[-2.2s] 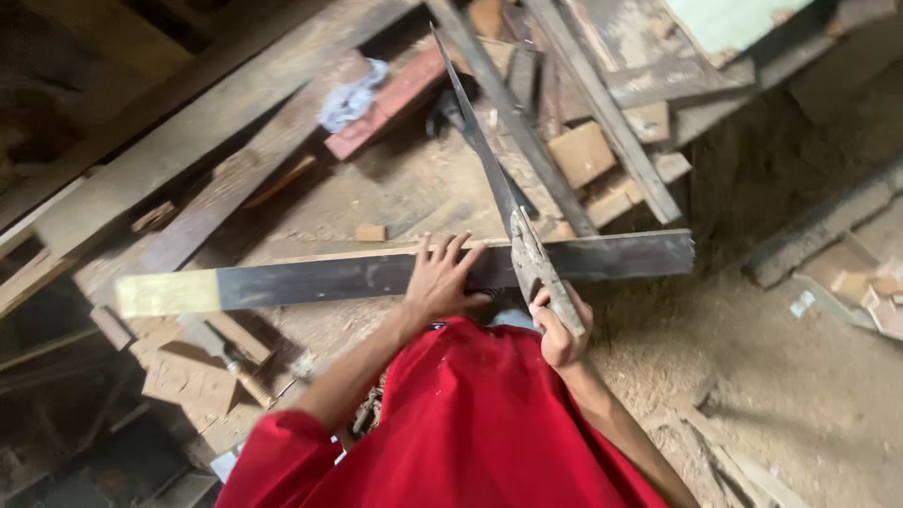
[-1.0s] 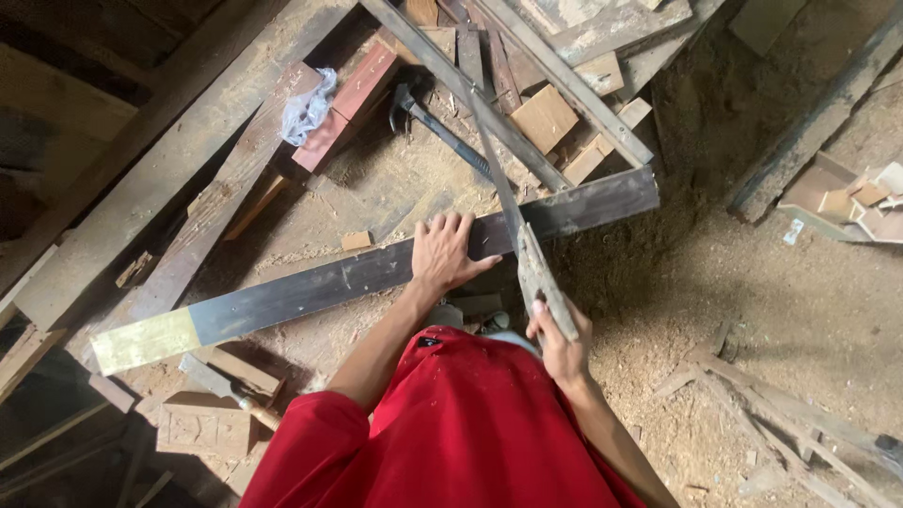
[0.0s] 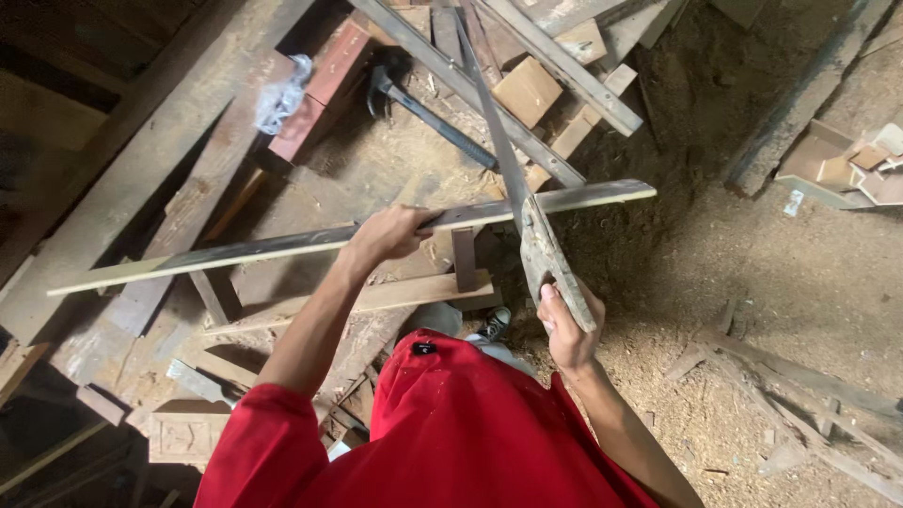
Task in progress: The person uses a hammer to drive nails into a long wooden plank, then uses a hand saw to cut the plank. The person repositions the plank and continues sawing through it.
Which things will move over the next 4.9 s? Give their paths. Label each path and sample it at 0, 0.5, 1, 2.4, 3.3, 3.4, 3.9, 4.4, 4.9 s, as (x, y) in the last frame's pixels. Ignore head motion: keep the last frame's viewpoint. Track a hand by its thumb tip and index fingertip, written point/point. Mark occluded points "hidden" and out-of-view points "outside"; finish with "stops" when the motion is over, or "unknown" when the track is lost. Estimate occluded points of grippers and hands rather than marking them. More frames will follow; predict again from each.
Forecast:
hand saw with wooden handle: (521, 202) (524, 209) (533, 238) (531, 241) (559, 242) (553, 241) (533, 246) (527, 254) (513, 269)
long dark plank with attached wooden frame: (360, 237) (362, 239) (342, 251) (336, 260) (380, 254) (389, 259) (350, 271) (381, 291) (383, 285)
left hand: (432, 231)/(441, 208) (449, 237)/(447, 230) (436, 254)/(431, 249) (450, 240)/(456, 213) (484, 243)/(471, 225) (489, 240)/(477, 225) (475, 229)/(452, 228) (473, 243)/(453, 253) (494, 276)/(464, 226)
right hand: (553, 292)/(546, 300) (553, 288)/(547, 275) (553, 320)/(543, 315) (545, 321)/(538, 332) (575, 364)/(564, 365) (571, 362)/(562, 366) (552, 344)/(541, 354) (546, 337)/(535, 344) (541, 347)/(535, 360)

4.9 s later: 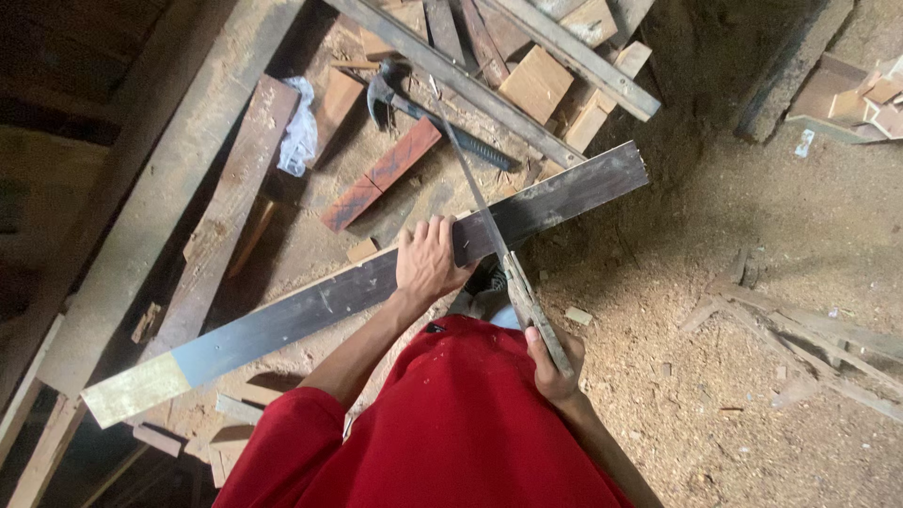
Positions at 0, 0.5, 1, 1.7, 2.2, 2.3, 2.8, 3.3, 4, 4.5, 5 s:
hand saw with wooden handle: (502, 254) (504, 230) (495, 231) (497, 235) (487, 210) (488, 209) (492, 217) (502, 218) (499, 216) (496, 209) (500, 215)
long dark plank with attached wooden frame: (374, 281) (370, 277) (366, 267) (363, 269) (357, 263) (361, 265) (358, 265) (363, 258) stops
right hand: (535, 330)/(531, 343) (528, 301)/(515, 300) (521, 311)/(510, 311) (525, 300)/(517, 310) (518, 281)/(509, 281) (515, 280)/(506, 283) (518, 288)/(508, 294) (525, 298)/(515, 305) (525, 292)/(513, 286) (517, 282)/(508, 286) (531, 294)/(519, 306)

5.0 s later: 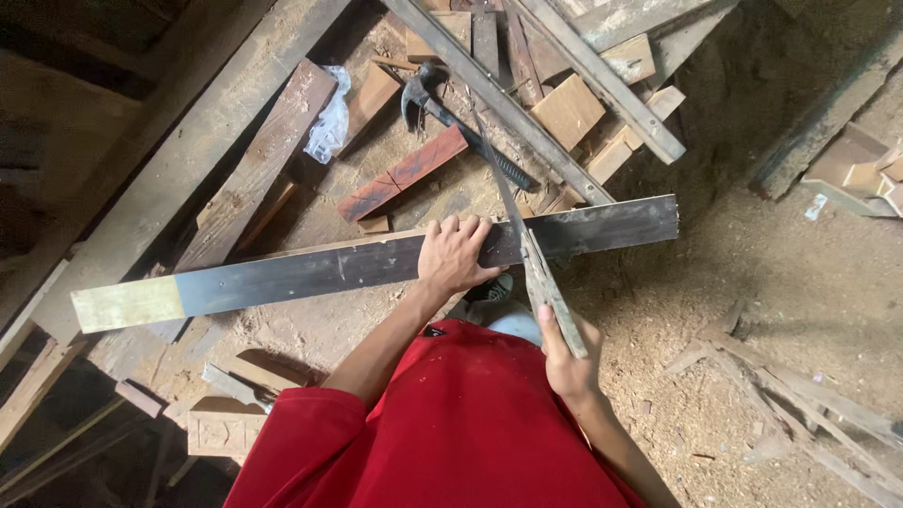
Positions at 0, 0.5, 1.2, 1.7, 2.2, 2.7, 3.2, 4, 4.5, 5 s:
hand saw with wooden handle: (523, 236) (526, 254) (525, 259) (521, 232) (515, 228) (517, 231) (518, 260) (535, 291) (512, 232) (512, 232)
long dark plank with attached wooden frame: (378, 262) (371, 265) (364, 267) (378, 261) (365, 266) (363, 261) stops
right hand: (549, 316)/(535, 326) (553, 341)/(548, 370) (550, 346)/(541, 377) (537, 311)/(529, 331) (529, 301)/(525, 295) (533, 300)/(523, 324) (544, 341)/(533, 360) (557, 362)/(546, 388) (528, 301)/(519, 324) (536, 312)/(523, 332)

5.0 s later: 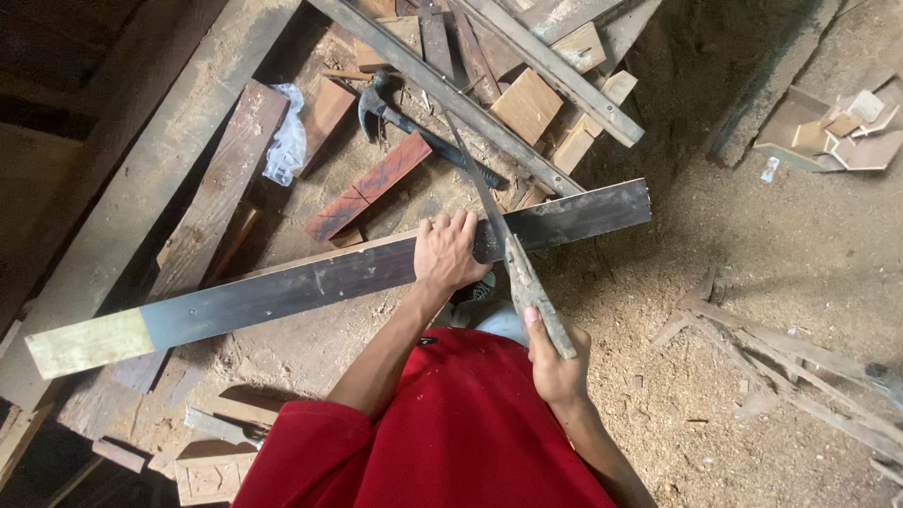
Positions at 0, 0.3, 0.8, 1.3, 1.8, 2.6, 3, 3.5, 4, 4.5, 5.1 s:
hand saw with wooden handle: (505, 237) (507, 237) (506, 235) (511, 250) (505, 237) (506, 233) (503, 224) (507, 222) (499, 208) stops
right hand: (535, 317)/(523, 337) (537, 315)/(527, 336) (533, 305)/(523, 330) (534, 326)/(520, 334) (532, 315)/(522, 330) (525, 301)/(514, 308) (524, 288)/(514, 298) (536, 288)/(527, 313) (519, 267)/(509, 285) (513, 271)/(503, 285) (520, 261)/(516, 287)

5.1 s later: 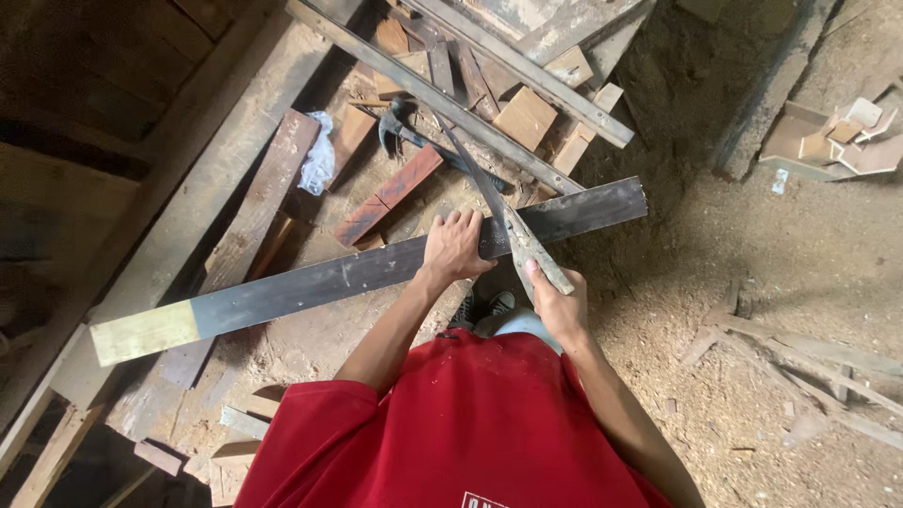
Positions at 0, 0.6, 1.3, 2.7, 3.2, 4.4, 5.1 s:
hand saw with wooden handle: (504, 212) (503, 210) (507, 205) (510, 211) (515, 221) (514, 236) (520, 271)
right hand: (531, 261)/(529, 288) (529, 263)/(526, 288) (535, 258)/(527, 278) (531, 266)/(526, 292) (543, 286)/(534, 300) (543, 314)/(536, 332) (542, 347)/(546, 354)

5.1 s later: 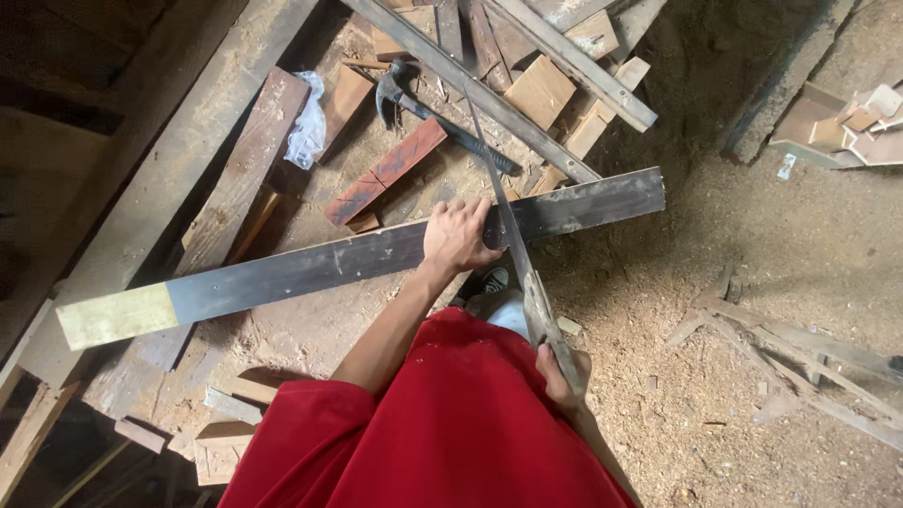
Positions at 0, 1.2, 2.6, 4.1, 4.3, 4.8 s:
hand saw with wooden handle: (522, 265) (519, 236) (521, 271) (509, 231) (513, 230) (516, 242)
long dark plank with attached wooden frame: (368, 255) (363, 228) stops
left hand: (497, 257)/(484, 209) (500, 249)/(461, 206) (497, 240)/(452, 209) (497, 238)/(454, 199) stops
right hand: (539, 343)/(544, 352) (533, 316)/(527, 329) (534, 358)/(534, 358) (525, 304)/(519, 322) (526, 305)/(520, 321) (533, 321)/(531, 337)

